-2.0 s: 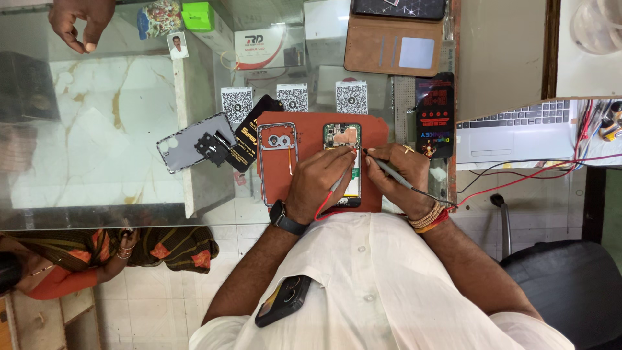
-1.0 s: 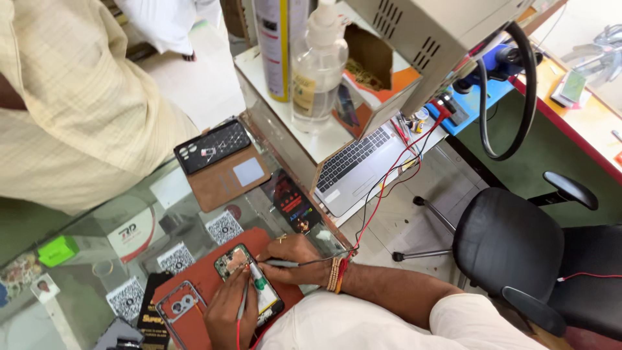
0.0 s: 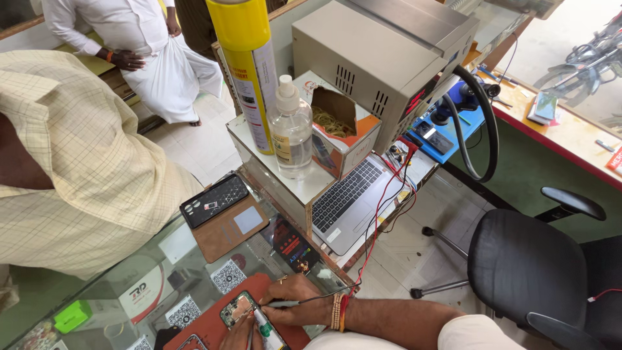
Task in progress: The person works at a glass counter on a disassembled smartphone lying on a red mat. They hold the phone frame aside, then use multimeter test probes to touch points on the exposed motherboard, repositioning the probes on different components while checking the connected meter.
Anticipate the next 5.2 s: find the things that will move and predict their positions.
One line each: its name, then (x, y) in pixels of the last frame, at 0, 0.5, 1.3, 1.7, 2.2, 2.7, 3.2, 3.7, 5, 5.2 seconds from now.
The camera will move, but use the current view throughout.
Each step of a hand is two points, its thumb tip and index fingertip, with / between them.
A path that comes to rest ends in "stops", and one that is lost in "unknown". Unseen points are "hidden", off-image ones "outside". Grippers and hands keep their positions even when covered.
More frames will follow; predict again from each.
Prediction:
grey test probe with red lead: (250, 340) outside outside outside outside outside outside outside outside (260, 344)
left hand: (259, 313)/(253, 300) (254, 326)/(250, 314) (254, 327)/(250, 314) (256, 331)/(251, 315) (257, 329)/(251, 314) stops

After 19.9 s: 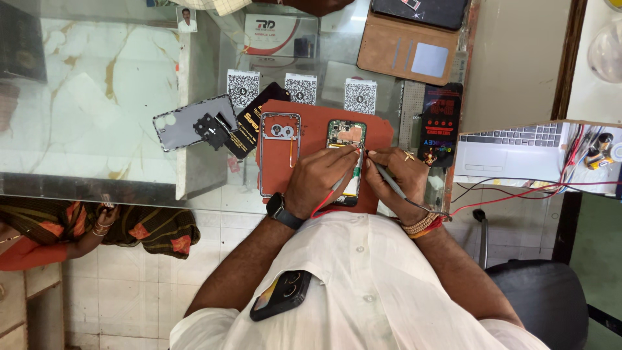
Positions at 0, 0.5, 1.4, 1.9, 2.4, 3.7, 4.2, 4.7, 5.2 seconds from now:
grey test probe with red lead: (338, 183) (339, 181) (339, 180) (338, 180) (326, 182) (316, 171) (317, 173) stops
grey test probe with black lead: (389, 179) (408, 144) (399, 131) (399, 131) (381, 136) stops
left hand: (352, 167)/(356, 153) (351, 165)/(356, 152) (353, 163)/(357, 151) (353, 163)/(357, 150) (344, 167)/(353, 150) (331, 160)/(336, 148) (334, 160)/(340, 148) stops
right hand: (369, 163)/(373, 156) (386, 142)/(382, 141) (378, 128)/(376, 142) (378, 129)/(376, 142) (365, 134)/(370, 140) (358, 133)/(367, 149) (358, 133)/(368, 151) (362, 135)/(368, 145) (362, 134)/(366, 141)

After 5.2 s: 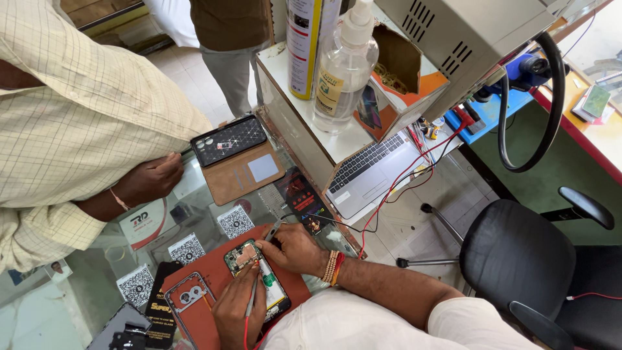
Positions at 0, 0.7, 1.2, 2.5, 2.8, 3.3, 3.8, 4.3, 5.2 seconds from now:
grey test probe with red lead: (252, 299) (253, 298) (261, 303) (265, 300) stops
grey test probe with black lead: (272, 232) (272, 232) (284, 228) stops

